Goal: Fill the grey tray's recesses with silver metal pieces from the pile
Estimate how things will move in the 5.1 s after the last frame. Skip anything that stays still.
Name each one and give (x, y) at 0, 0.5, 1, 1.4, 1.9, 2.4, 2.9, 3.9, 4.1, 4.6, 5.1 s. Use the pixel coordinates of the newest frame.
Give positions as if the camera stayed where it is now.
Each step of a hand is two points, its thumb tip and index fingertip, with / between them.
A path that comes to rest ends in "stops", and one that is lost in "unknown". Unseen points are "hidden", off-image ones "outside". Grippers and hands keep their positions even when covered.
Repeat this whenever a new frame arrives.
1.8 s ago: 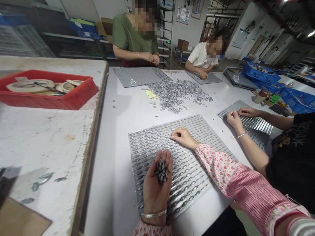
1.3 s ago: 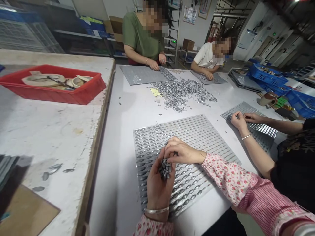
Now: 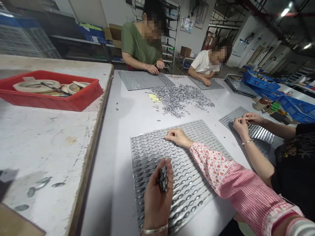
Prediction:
left hand: (162, 171)/(161, 161) (161, 169)/(161, 160) (161, 167)/(161, 157) (168, 164)/(170, 163) (164, 170)/(165, 164) stops
right hand: (164, 137)/(169, 139) (165, 137)/(169, 139) (164, 165)/(166, 164) (167, 175)/(167, 171) (172, 137)/(173, 138) (170, 137)/(172, 138) (170, 145)/(171, 145) (165, 135)/(168, 137) (163, 151)/(163, 150) (170, 134)/(171, 136) (171, 135)/(173, 136)

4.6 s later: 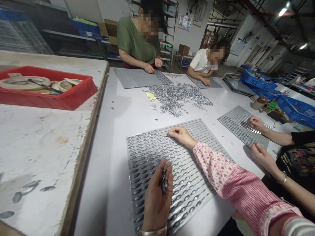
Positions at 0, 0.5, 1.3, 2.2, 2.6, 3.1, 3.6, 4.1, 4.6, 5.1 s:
left hand: (163, 171)/(163, 163) (162, 169)/(162, 164) (159, 173)/(158, 163) (158, 170)/(159, 159) (158, 171)/(159, 163) (160, 169)/(159, 165) (158, 172)/(158, 161) (162, 172)/(159, 164) (160, 170)/(159, 163) (158, 169)/(156, 162)
right hand: (168, 134)/(169, 136) (169, 135)/(171, 136) (163, 133)/(164, 134) (162, 148)/(163, 149) (168, 131)/(170, 134) (165, 138)/(166, 138) (162, 133)/(164, 134) (161, 131)/(162, 132) stops

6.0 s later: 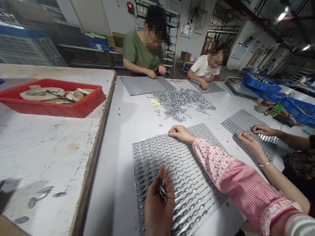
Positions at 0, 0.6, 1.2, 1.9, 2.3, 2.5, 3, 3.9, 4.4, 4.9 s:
left hand: (161, 180)/(161, 169) (164, 176)/(164, 169) (165, 177)/(163, 169) (161, 181)/(160, 168) (161, 184)/(159, 168) (161, 182)/(159, 168) (152, 177)/(158, 165) (160, 181)/(158, 168) (161, 181)/(160, 168) (157, 180)/(157, 166)
right hand: (170, 134)/(170, 134) (171, 134)/(169, 135) (165, 137)/(166, 137) (164, 143)/(164, 144) (164, 134)/(164, 136) (165, 134)/(165, 137) (163, 136)/(164, 136) (169, 133)/(171, 134) (167, 134)/(170, 134) (169, 135)/(171, 134)

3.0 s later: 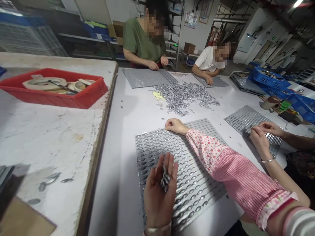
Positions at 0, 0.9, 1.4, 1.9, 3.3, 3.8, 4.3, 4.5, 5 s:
handful of silver metal pieces: (165, 179) (164, 181) (164, 181) (162, 179) outside outside outside outside outside
left hand: (155, 169)/(161, 157) (162, 173)/(161, 160) (163, 173)/(162, 160) (160, 171)/(159, 158) outside/(211, 229) (216, 233)/(218, 222) (221, 228)/(219, 225) (222, 225)/(220, 225) (215, 228)/(213, 211)
right hand: (165, 130)/(166, 129) (172, 126)/(173, 128) (170, 127)/(173, 127) (172, 129)/(173, 128) (221, 207)/(220, 206) (208, 191)/(209, 191) (209, 192)/(211, 191) (215, 205)/(215, 202) (209, 188)/(210, 189)

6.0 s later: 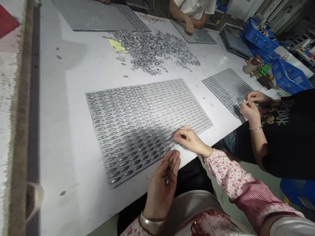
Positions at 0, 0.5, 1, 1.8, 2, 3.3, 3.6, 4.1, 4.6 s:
handful of silver metal pieces: (167, 176) (166, 176) (167, 172) (167, 180) (169, 176) (171, 175) (171, 175) (169, 171) (165, 170)
left hand: (170, 161)/(171, 151) (167, 161)/(171, 152) (167, 158)/(167, 147) (168, 162)/(171, 160) (171, 164)/(172, 156) (173, 165)/(173, 159) (174, 164)/(174, 159) (170, 161)/(169, 156) (164, 159)/(166, 152)
right hand: (172, 140)/(174, 142) (171, 138)/(175, 138) (171, 160)/(172, 158) (171, 133)/(171, 131) (171, 133)/(173, 133) (172, 134)/(172, 135) (170, 135)/(171, 135) (168, 137)/(169, 137) (170, 134)/(172, 133)

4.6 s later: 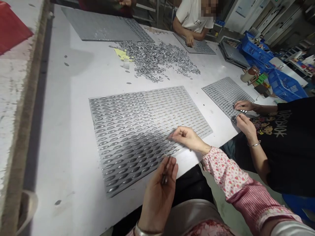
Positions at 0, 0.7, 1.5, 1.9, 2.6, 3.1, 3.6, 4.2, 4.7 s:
handful of silver metal pieces: (164, 178) (169, 182) (169, 181) (170, 182) (167, 177) (169, 169) (168, 171) hidden hidden
left hand: (164, 166)/(166, 159) (170, 171)/(171, 164) (171, 171)/(171, 166) (171, 171)/(172, 166) (167, 166)/(168, 162) (167, 168)/(168, 159) (169, 166)/(168, 158) (167, 160)/(167, 154) (165, 160)/(166, 154)
right hand: (170, 140)/(172, 140) (169, 136)/(169, 135) (169, 138)/(170, 135) (168, 139)/(170, 137) (167, 148)/(167, 146) (165, 134)/(167, 135) (164, 135)/(168, 136) (167, 163)/(167, 162) (168, 133)/(169, 137)

